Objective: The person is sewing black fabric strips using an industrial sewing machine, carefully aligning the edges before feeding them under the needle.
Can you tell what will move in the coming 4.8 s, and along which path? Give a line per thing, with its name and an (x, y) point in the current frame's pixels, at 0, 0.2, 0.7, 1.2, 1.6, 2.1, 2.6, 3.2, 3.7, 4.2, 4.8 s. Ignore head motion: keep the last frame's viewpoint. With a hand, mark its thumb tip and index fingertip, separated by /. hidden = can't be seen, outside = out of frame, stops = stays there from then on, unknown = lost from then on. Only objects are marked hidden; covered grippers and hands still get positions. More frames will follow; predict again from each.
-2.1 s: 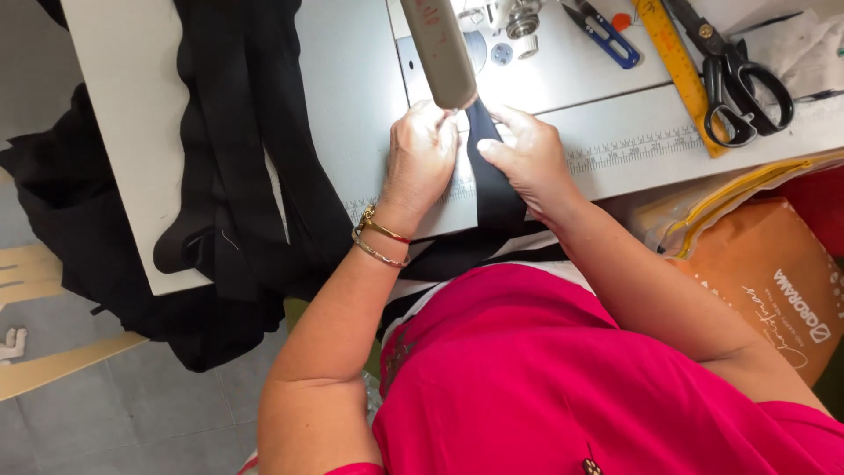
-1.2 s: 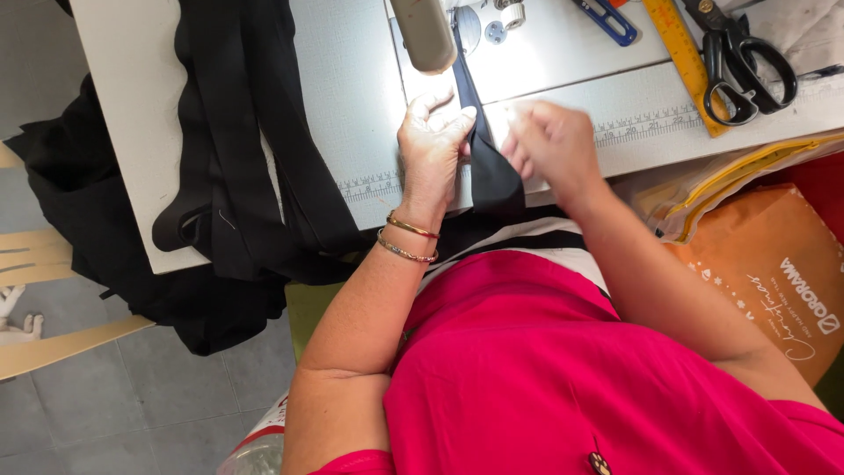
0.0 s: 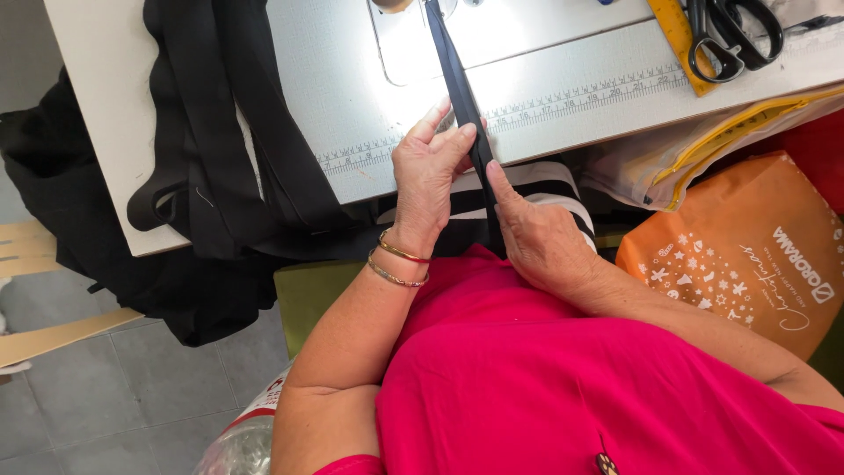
long black fabric strip: (481, 158) (475, 158) (487, 187) (484, 194) (487, 207) (500, 223) (501, 228) (497, 220) (495, 216) (486, 222) (474, 186)
left hand: (476, 127)/(452, 99) (474, 133)/(445, 101) (471, 143)/(454, 138) (437, 59)/(439, 43) (452, 116)/(458, 93) (451, 129)/(459, 132) (437, 44)/(444, 44) (419, 65)/(450, 50) (425, 62)/(447, 52) (421, 68)/(439, 64) (418, 22)/(424, 14)
right hand: (505, 211)/(488, 161) (494, 213)/(480, 180) (468, 120)/(474, 132) (468, 131)/(445, 104) (465, 127)/(467, 92) (460, 133)/(470, 136) (487, 147)/(458, 88) (472, 140)/(457, 92) (462, 139)/(457, 92) (471, 152)/(449, 96) (472, 115)/(449, 53)

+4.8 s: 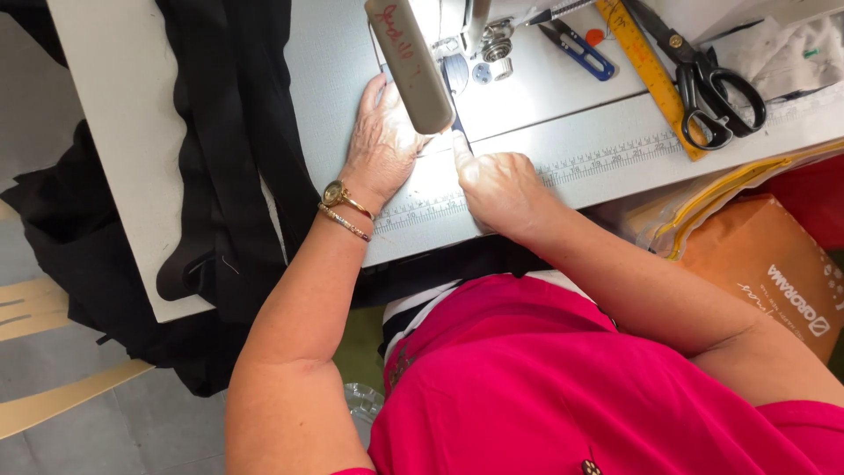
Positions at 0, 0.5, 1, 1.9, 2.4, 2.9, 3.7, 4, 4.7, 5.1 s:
long black fabric strip: (491, 251) (493, 219) (493, 185) (497, 218) (488, 241) (494, 250) (483, 256) (483, 241) (477, 203) (492, 188)
left hand: (438, 114)/(441, 103) (408, 133)/(423, 108) (465, 134)/(456, 125) (478, 174)/(467, 156) (469, 191)/(474, 183) (446, 215)/(462, 210) (438, 143)/(441, 150) (425, 132)/(423, 141) (434, 127)/(425, 125) (455, 152)/(463, 122)
right hand: (484, 182)/(460, 126) (478, 152)/(461, 110) (490, 177)/(487, 146) (497, 179)/(497, 147) (483, 214)/(474, 155) (496, 205)/(475, 181) (488, 207)/(466, 158) (479, 187)/(477, 179) (464, 143)/(470, 148) (487, 189)/(467, 166)

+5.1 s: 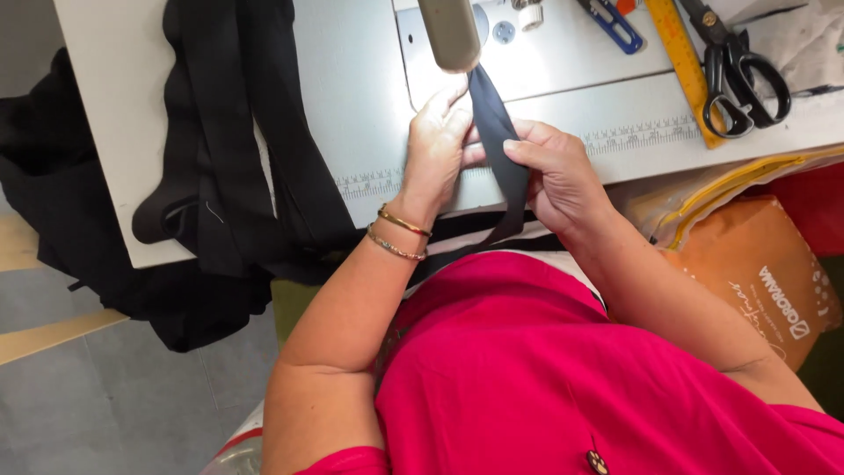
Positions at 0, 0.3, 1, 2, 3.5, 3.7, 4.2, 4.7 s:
long black fabric strip: (504, 152) (509, 178) (508, 191) (506, 206) (485, 213) (482, 211) (472, 205) (469, 181)
left hand: (469, 109)/(479, 78) (497, 111)/(498, 91) (497, 142)/(473, 114) (459, 100)/(473, 79) (464, 127)/(480, 125) (474, 141)/(485, 130) (463, 131)/(470, 129) (478, 85)/(459, 80)
right hand: (500, 150)/(480, 126) (512, 188)/(504, 152) (529, 219)/(521, 201) (505, 142)/(493, 111) (499, 153)/(480, 117) (487, 146)/(492, 148) (478, 143)/(491, 156) (470, 104)/(485, 120)

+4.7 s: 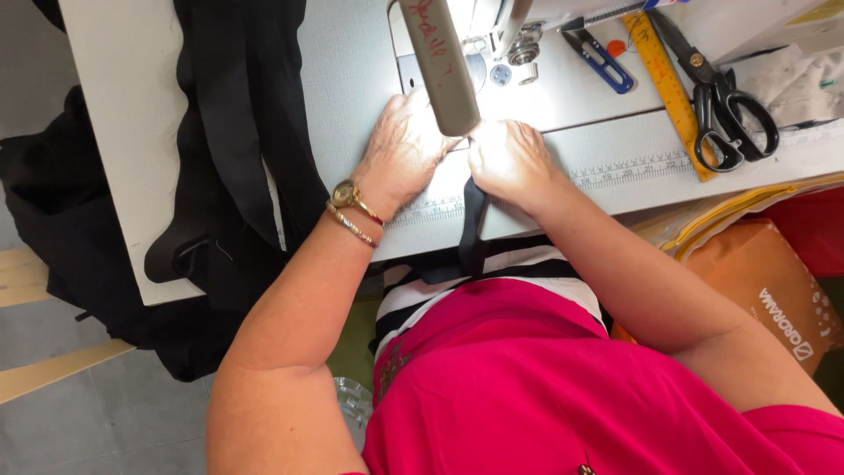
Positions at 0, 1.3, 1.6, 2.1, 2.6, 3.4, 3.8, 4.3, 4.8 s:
long black fabric strip: (472, 218) (506, 237) (509, 243) (503, 252) (513, 240) (501, 254) (503, 260) stops
left hand: (480, 132)/(461, 124) (488, 172)/(507, 169) (495, 181)/(502, 166) (494, 187)/(460, 150) (448, 149)/(451, 145) (476, 175)/(480, 174) stops
right hand: (472, 143)/(487, 157) (516, 253)/(500, 220) (526, 249)/(514, 207) (543, 190)/(525, 190) (495, 179)/(493, 141) (499, 189)/(488, 144) (491, 191)/(475, 155) (486, 192)/(477, 157) (489, 196)/(488, 166)

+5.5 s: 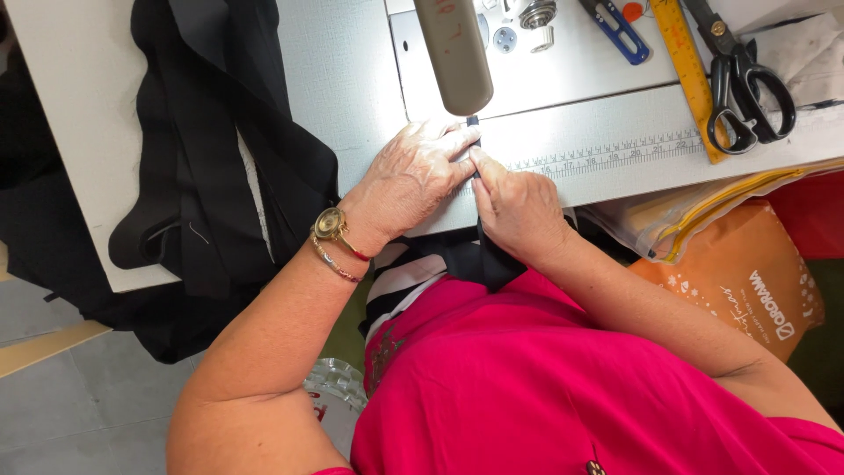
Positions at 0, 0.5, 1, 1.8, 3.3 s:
long black fabric strip: (491, 259) (492, 233) (490, 205) (514, 178) (500, 212)
left hand: (473, 165)/(474, 164) (473, 132)/(456, 145) (444, 90)/(453, 93) (442, 132)/(431, 89) (457, 85)/(447, 93)
right hand: (480, 184)/(474, 149) (476, 153)/(479, 143) (485, 122)/(498, 136) (508, 185)/(489, 145) (492, 154)/(478, 111)

